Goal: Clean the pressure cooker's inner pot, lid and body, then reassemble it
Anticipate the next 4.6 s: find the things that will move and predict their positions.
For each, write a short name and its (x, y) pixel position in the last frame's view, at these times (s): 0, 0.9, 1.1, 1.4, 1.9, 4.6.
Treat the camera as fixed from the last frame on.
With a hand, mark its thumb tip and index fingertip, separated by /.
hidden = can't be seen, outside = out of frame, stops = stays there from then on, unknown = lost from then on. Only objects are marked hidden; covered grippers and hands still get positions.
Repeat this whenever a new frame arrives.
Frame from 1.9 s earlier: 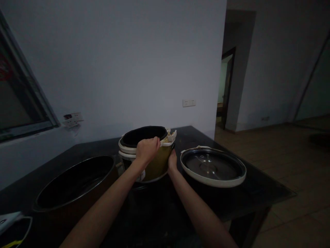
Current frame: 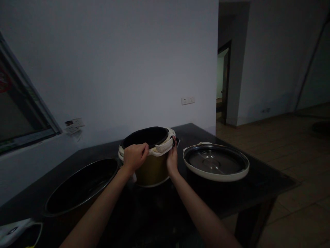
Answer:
dark cleaning cloth with pale edge: (176, 143) (175, 153) (176, 141) (174, 151) (171, 159) (180, 138)
right hand: (171, 145)/(174, 137) (170, 153)/(174, 147) (176, 142)/(177, 138) (170, 153)/(174, 148) (169, 160)/(173, 153) (178, 134)/(179, 133)

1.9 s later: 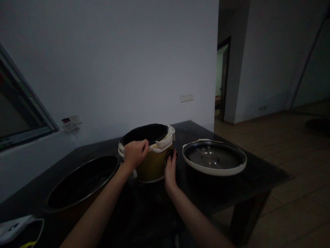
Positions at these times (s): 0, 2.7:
dark cleaning cloth with pale edge: (171, 156) (179, 135)
right hand: (168, 156)/(173, 150) (177, 130)/(178, 130)

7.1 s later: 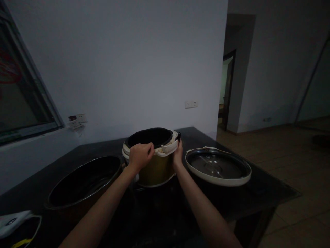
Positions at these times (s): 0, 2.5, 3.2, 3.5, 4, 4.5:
gold and white pressure cooker body: (151, 158) (157, 155) (155, 156) (154, 157) (156, 157) (155, 151)
dark cleaning cloth with pale edge: hidden hidden (172, 149) (175, 144) (173, 146) (157, 149)
left hand: (152, 147)/(151, 151) (163, 134)/(158, 139) (139, 139)/(140, 149) (142, 142)/(144, 151) (151, 141)/(152, 149) (149, 161)/(153, 153)

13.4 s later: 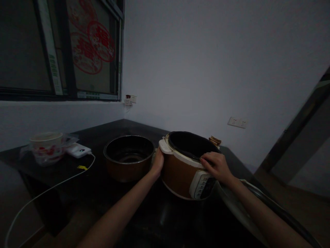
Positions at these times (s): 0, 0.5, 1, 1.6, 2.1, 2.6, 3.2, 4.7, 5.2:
dark cleaning cloth with pale edge: hidden (161, 153) (166, 161) (172, 172) (160, 155) (172, 178) (163, 166) hidden (167, 146)
left hand: (163, 146)/(166, 141) (165, 155)/(166, 149) (163, 141)/(168, 139) (177, 179)/(168, 165) (161, 153)/(168, 152) (177, 184)/(166, 172) (164, 167)/(163, 160) unknown
right hand: (201, 159)/(201, 163) (201, 158)/(205, 166) (178, 152)/(183, 156) (182, 158)/(188, 157) (186, 160)/(190, 158) (186, 160)/(190, 158) (186, 160)/(190, 158) (199, 158)/(197, 161) (179, 150)/(182, 158)

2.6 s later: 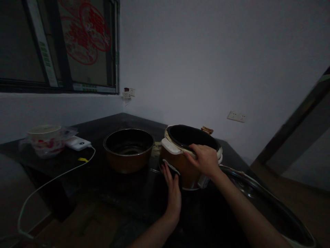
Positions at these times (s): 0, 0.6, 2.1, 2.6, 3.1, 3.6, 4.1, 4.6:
gold and white pressure cooker body: (190, 156) (191, 158) (192, 157) (192, 158) (191, 159) (197, 162) (196, 162) (192, 161)
dark cleaning cloth with pale edge: (171, 169) (162, 158) hidden (167, 139) (171, 146) (176, 155) (168, 154) hidden
left hand: (176, 174)/(165, 164) (164, 159)/(162, 152) unknown
right hand: (185, 152)/(189, 150) (185, 152)/(189, 150) (198, 150)/(195, 153) (178, 142)/(181, 151) (181, 144)/(185, 153) (195, 153)/(197, 161) stops

